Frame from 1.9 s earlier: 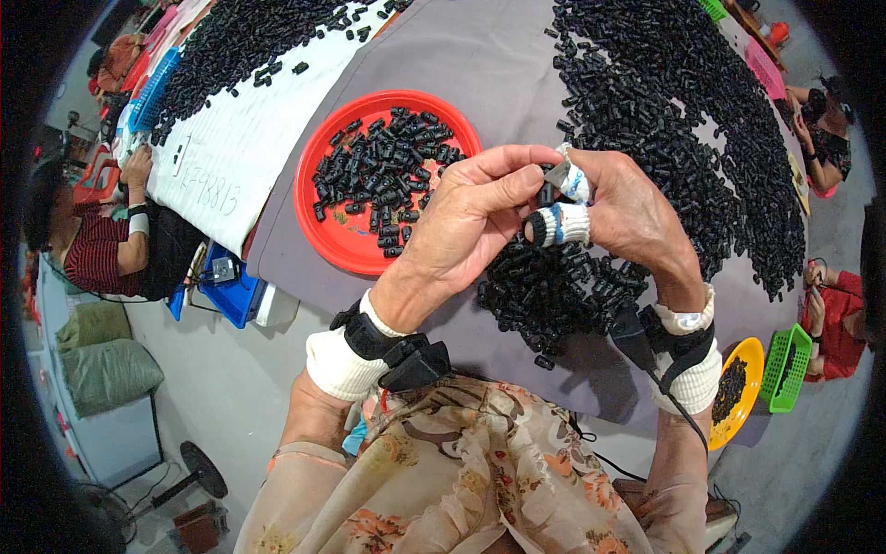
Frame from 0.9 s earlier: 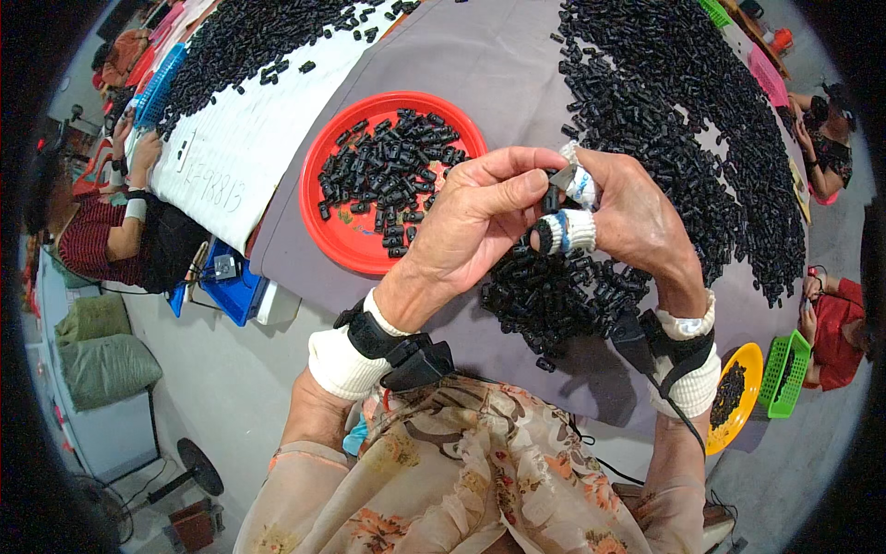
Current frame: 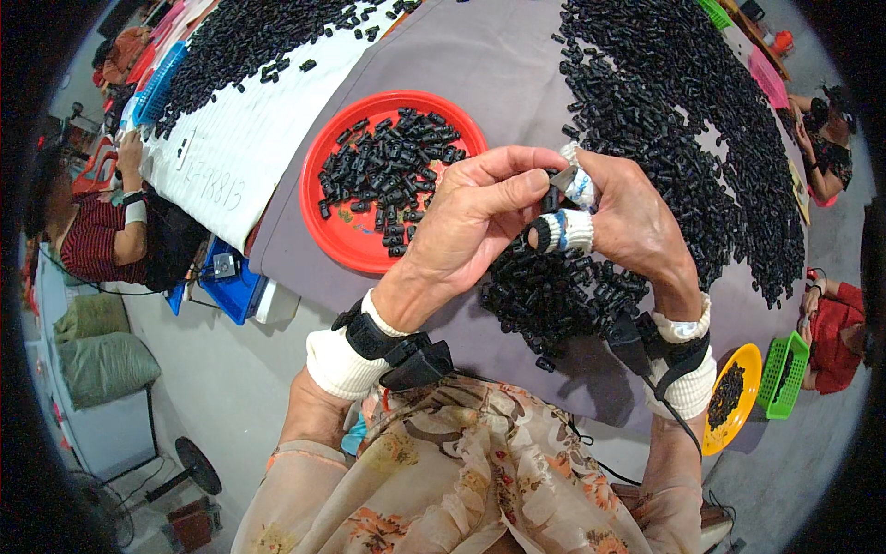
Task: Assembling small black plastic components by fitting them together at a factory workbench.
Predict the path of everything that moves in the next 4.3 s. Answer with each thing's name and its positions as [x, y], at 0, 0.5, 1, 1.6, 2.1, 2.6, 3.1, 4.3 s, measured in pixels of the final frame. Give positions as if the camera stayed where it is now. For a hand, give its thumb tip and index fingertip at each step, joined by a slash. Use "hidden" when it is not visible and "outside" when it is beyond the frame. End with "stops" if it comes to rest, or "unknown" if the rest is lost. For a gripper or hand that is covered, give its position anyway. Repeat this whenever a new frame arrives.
small metal blade with tape-wrapped handle: [566, 180] [564, 184] [588, 185] [575, 188] [557, 186] [549, 189] [555, 190] [635, 233]
small black plastic cylinder: [550, 198] [547, 199] [537, 189] [532, 197] [536, 204] [531, 207] [536, 209] hidden
left hand: [538, 172]/[559, 161] [536, 176]/[555, 162] [517, 171]/[531, 146] [527, 171]/[534, 155] [520, 176]/[542, 165] [518, 183]/[533, 166] [521, 182]/[538, 171] [442, 173]/[443, 153]
right hand: [534, 228]/[563, 197] [535, 223]/[559, 198] [541, 214]/[559, 162] [527, 216]/[542, 173] [524, 236]/[555, 203] [520, 226]/[545, 197] [516, 242]/[552, 205] [600, 262]/[617, 259]

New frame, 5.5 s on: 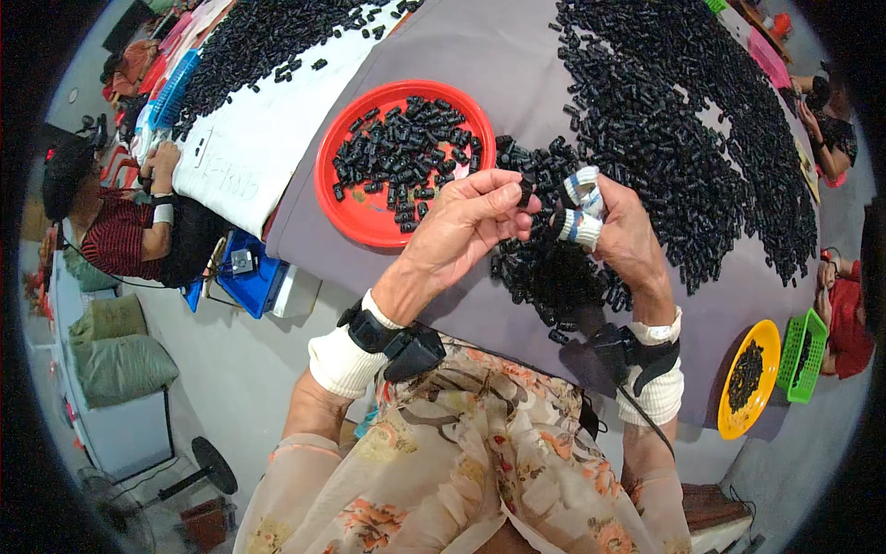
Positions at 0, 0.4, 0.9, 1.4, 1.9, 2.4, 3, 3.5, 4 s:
small metal blade with tape-wrapped handle: [591, 199] [600, 167] [613, 167] [604, 150] [601, 149] [568, 140] [559, 140] [553, 145] [567, 139]
small black plastic cylinder: [525, 194] [551, 174] [563, 182] [559, 168] [541, 153] [542, 143] [543, 148] [538, 154] [542, 143]
left hand: [507, 186]/[522, 182] [532, 169]/[543, 165] [543, 167]/[552, 172] [545, 167]/[556, 167] [517, 138]/[541, 141] [524, 128]/[549, 126] [525, 127]/[548, 123] [523, 133]/[543, 130] [523, 125]/[545, 121]
right hand: [556, 220]/[568, 209] [560, 187]/[560, 156] [570, 186]/[568, 164] [565, 172]/[565, 153] [555, 178]/[575, 157] [540, 181]/[568, 161] [536, 180]/[558, 161] [537, 178]/[560, 163] [543, 174]/[565, 162]

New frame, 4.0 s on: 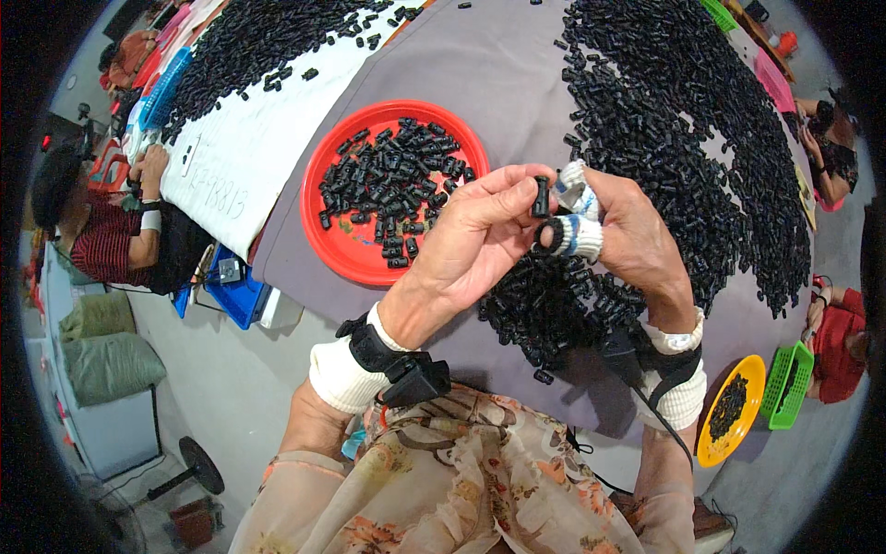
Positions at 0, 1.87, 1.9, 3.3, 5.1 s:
small metal blade with tape-wrapped handle: [569, 193] [594, 203] [595, 204] [565, 191] [563, 204]
small black plastic cylinder: [541, 197] [548, 207] [549, 207] [549, 207] [549, 221]
left hand: [523, 178]/[546, 172] [531, 188]/[546, 173] [531, 189]/[544, 173] [530, 188]/[551, 172] [538, 197]/[553, 183]
right hand: [539, 233]/[564, 215] [544, 239]/[562, 187] [544, 240]/[560, 186] [535, 242]/[565, 210] [533, 241]/[562, 216]

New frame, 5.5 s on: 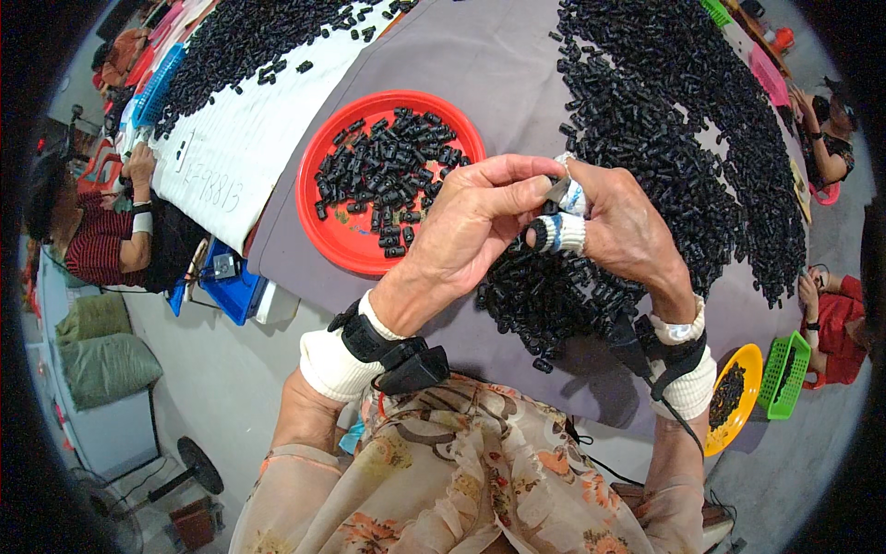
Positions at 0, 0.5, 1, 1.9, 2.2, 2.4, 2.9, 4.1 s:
small metal blade with tape-wrapped handle: [562, 191] [592, 194] [594, 199] [563, 190] [561, 192] [563, 195] [602, 188] [613, 169]
left hand: [538, 178]/[554, 168] [526, 183]/[539, 162] [544, 188]/[553, 168] [533, 187]/[550, 174] [532, 191]/[549, 178] [537, 188]/[553, 175] [530, 180]/[547, 162] [400, 159]/[402, 144]
right hand: [531, 229]/[557, 202] [537, 235]/[557, 174] [546, 228]/[565, 181] [533, 234]/[564, 204] [532, 232]/[560, 206] [531, 235]/[553, 205] [549, 227]/[567, 181] [598, 187]/[597, 187]

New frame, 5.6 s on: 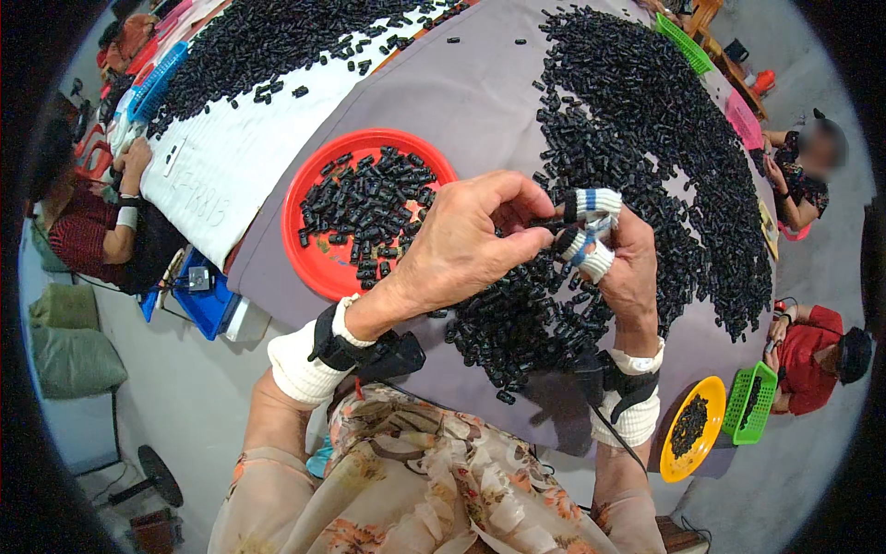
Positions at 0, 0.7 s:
left hand: [541, 240]/[542, 212] [551, 221]/[554, 215]

